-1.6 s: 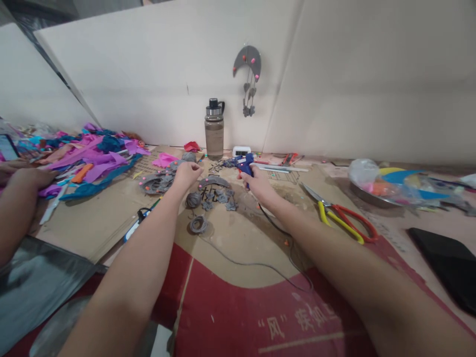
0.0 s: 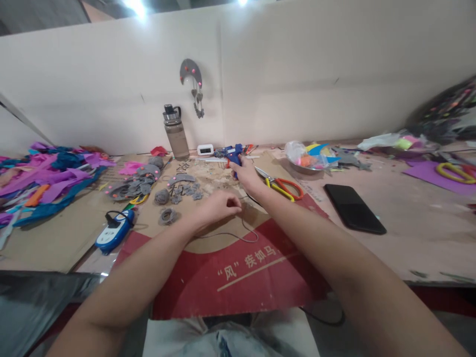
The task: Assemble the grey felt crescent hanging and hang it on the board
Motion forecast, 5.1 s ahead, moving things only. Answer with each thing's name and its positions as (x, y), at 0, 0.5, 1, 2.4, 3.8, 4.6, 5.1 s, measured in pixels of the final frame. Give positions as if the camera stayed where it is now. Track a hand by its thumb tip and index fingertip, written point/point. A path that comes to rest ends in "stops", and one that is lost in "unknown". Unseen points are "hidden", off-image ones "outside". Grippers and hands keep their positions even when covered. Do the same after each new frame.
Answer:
blue hot glue gun: (233, 155) (233, 163) (230, 164) (210, 170) stops
short grey yarn piece: (244, 210) (213, 190) (207, 184) (188, 169) stops
left hand: (239, 210)/(240, 211) (214, 174)/(209, 176) (205, 171)/(204, 164) (183, 164)/(180, 163) (183, 167)/(179, 167) stops
right hand: (230, 164)/(231, 160) (229, 171)/(229, 169) (228, 173)/(229, 170) (211, 178)/(210, 172) stops

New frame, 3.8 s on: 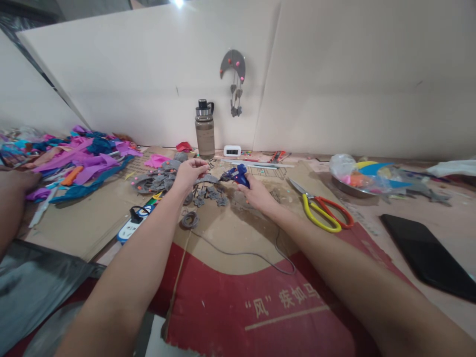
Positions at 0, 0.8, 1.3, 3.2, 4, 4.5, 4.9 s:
blue hot glue gun: (238, 175) (238, 175) (238, 175) (254, 168) stops
short grey yarn piece: (215, 172) (215, 171) (215, 172) (231, 199) stops
left hand: (212, 166)/(207, 165) (212, 166)/(208, 165) (211, 166)/(207, 165) (217, 181)/(220, 181) (216, 181)/(220, 182) stops
right hand: (238, 185)/(237, 177) (238, 185)/(237, 177) (239, 185)/(238, 176) (252, 177)/(253, 175) stops

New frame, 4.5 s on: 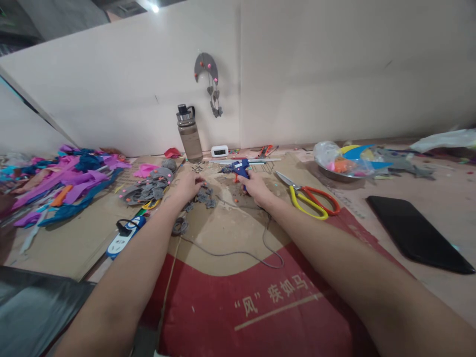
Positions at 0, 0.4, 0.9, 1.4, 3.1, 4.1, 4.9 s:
blue hot glue gun: (239, 169) (239, 168) (239, 168) (239, 169) (240, 169) hidden (218, 172)
short grey yarn piece: (222, 201) (221, 201) (221, 201) (221, 201) (234, 201) (198, 176) (199, 179)
left hand: (202, 184)/(208, 183) (201, 186)/(208, 187) (200, 185)/(205, 184) (201, 184)/(204, 184) (235, 201)/(236, 202) (196, 174)/(197, 174) (196, 180)/(197, 179)

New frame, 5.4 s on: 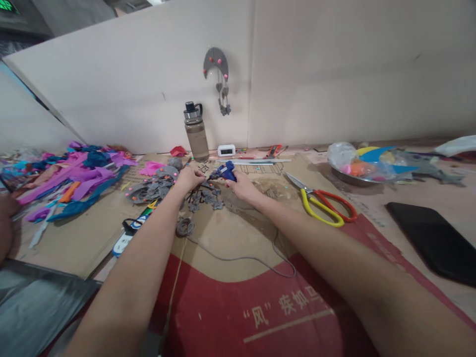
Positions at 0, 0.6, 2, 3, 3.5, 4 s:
blue hot glue gun: (225, 173) (224, 172) (234, 168) (235, 168) (235, 168) (243, 164)
left hand: (203, 179)/(204, 179) (204, 179)/(204, 179) (205, 181)/(205, 179) (203, 180)/(205, 178) (201, 172)/(203, 170) (184, 170)/(185, 169)
right hand: (227, 181)/(226, 179) (225, 181)/(225, 177) (235, 177)/(233, 174) (235, 177)/(234, 173) (235, 177)/(234, 174) (242, 172)/(241, 172)

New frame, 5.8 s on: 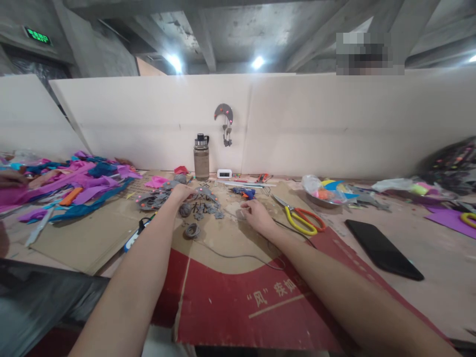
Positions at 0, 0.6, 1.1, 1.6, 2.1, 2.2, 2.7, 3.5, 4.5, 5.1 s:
grey felt crescent with dangling charms: (205, 192) (211, 185) (227, 182) (241, 184) (247, 181) (248, 181) (248, 182) (250, 180) (252, 174) (248, 156)
short grey yarn piece: hidden hidden hidden hidden hidden hidden hidden hidden (239, 155) (232, 134)
left hand: (198, 192)/(194, 194) (205, 184)/(200, 183) (217, 177)/(212, 176) (232, 175)/(226, 178) (234, 175)/(233, 170) (233, 175)/(232, 171) (233, 178)/(231, 176) (241, 188)/(241, 183) (242, 143)/(237, 147) (238, 119)/(233, 121)
right hand: (244, 209)/(240, 208) (243, 203)/(240, 202) (247, 183)/(242, 186) (247, 183)/(245, 187) (255, 181)/(253, 186) (256, 181)/(254, 185) (255, 182)/(255, 187) (257, 181)/(257, 186) (261, 174)/(258, 180) (256, 159)/(256, 165)

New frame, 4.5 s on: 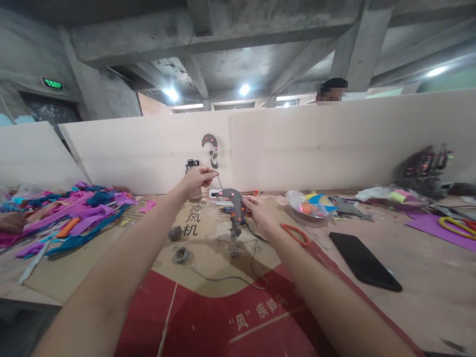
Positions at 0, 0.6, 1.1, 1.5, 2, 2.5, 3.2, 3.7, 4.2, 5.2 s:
grey felt crescent with dangling charms: (235, 197) (231, 181) (222, 165) (202, 157) (189, 159) (202, 171) (211, 157) (215, 142) (214, 133) (214, 128)
short grey yarn piece: (220, 182) (213, 165) (208, 147) (198, 137) (184, 139) (195, 152) (190, 146) (192, 144) hidden hidden
left hand: (220, 174)/(217, 176) (216, 153)/(213, 154) (208, 133)/(204, 136) (199, 120)/(195, 120) (185, 123)/(182, 124) (199, 138)/(195, 139) (187, 143)/(183, 144) (191, 146)/(187, 147) (206, 177)/(207, 174) (213, 256)/(220, 254)
right hand: (241, 198)/(240, 202) (235, 185)/(237, 189) (227, 172)/(227, 174) (214, 201)/(212, 199) (212, 225)/(212, 229) (201, 172)/(206, 170) (215, 159)/(215, 163) (217, 139)/(220, 143) (214, 130)/(218, 134) (214, 124)/(216, 130)

